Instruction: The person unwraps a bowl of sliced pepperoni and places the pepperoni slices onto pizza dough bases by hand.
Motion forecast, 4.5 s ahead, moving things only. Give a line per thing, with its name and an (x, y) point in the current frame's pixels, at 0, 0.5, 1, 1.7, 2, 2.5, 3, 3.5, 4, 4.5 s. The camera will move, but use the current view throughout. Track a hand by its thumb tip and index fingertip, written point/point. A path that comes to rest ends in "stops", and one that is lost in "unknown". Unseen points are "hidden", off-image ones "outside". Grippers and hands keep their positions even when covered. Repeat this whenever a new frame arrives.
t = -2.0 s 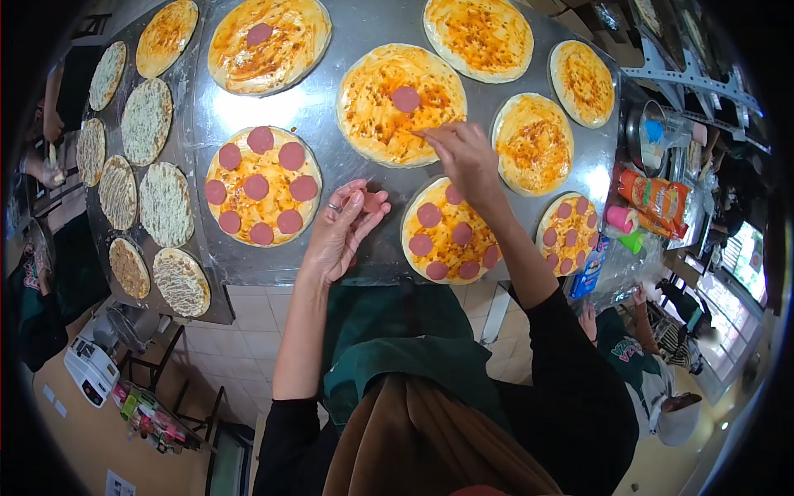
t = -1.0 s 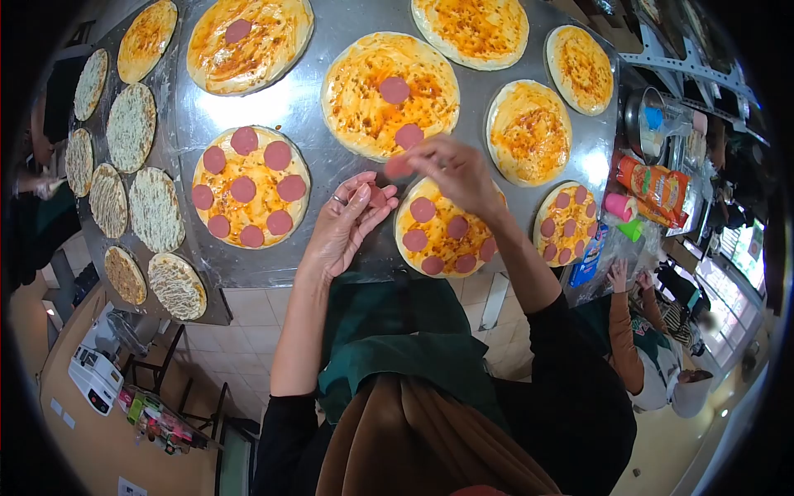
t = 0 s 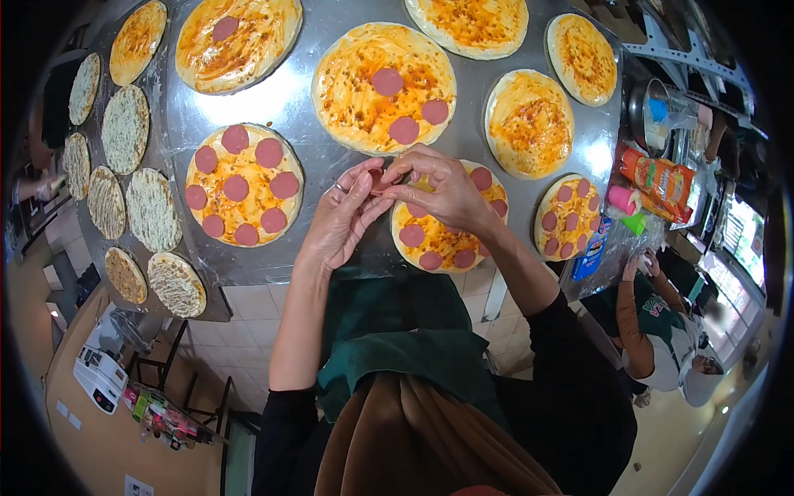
stack of pepperoni slices: (376, 182) (379, 189) (391, 200) (385, 181) (383, 177) (383, 179) (373, 178) (371, 176) (358, 183) (350, 186)
round pepperoni slice: hidden hidden hidden hidden hidden hidden (454, 57) (441, 70) (432, 71) (432, 71)
round pepperoni slice: hidden hidden hidden hidden hidden hidden hidden hidden (385, 159) (409, 40)
left hand: (363, 173)/(379, 164) (361, 179)/(383, 163) (371, 186)/(395, 166) (368, 182)/(372, 171) (364, 183)/(371, 174) (363, 182)/(373, 177) (353, 182)/(361, 180) (352, 179)/(360, 177) (364, 165)/(370, 163) (346, 168)/(354, 165)
right hand: (392, 192)/(391, 182) (402, 197)/(394, 186) (408, 186)/(400, 170) (407, 159)/(399, 156) (400, 160)/(387, 165) (391, 162)/(379, 154) (460, 59)/(455, 52) (453, 88)/(443, 71) (395, 150)/(380, 140) (412, 52)/(408, 41)

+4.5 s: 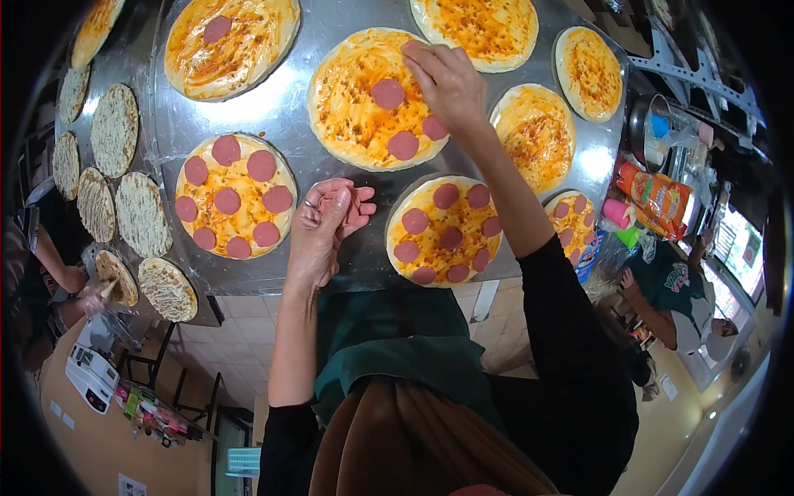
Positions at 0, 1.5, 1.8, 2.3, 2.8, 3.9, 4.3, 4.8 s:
stack of pepperoni slices: (346, 207) (329, 194) (324, 188) (337, 177) (329, 181) (311, 187) (313, 188) (297, 204)
round pepperoni slice: hidden hidden hidden hidden (334, 170) (319, 89) stops
round pepperoni slice: hidden hidden hidden hidden hidden hidden (321, 184) (326, 154)
left hand: (342, 190)/(351, 184) (295, 184)/(326, 160) (293, 180)/(320, 153) (313, 180)/(327, 150) (306, 185)/(321, 158) (294, 193)/(306, 166) (292, 195)/(304, 170) (283, 201)/(302, 182)
right hand: (415, 63)/(411, 51) (376, 44)/(381, 38) (352, 98)/(353, 84) (338, 207)/(343, 181) (348, 166)/(344, 155) (314, 208)/(317, 189) (324, 184)/(319, 180) (346, 129)/(346, 121)

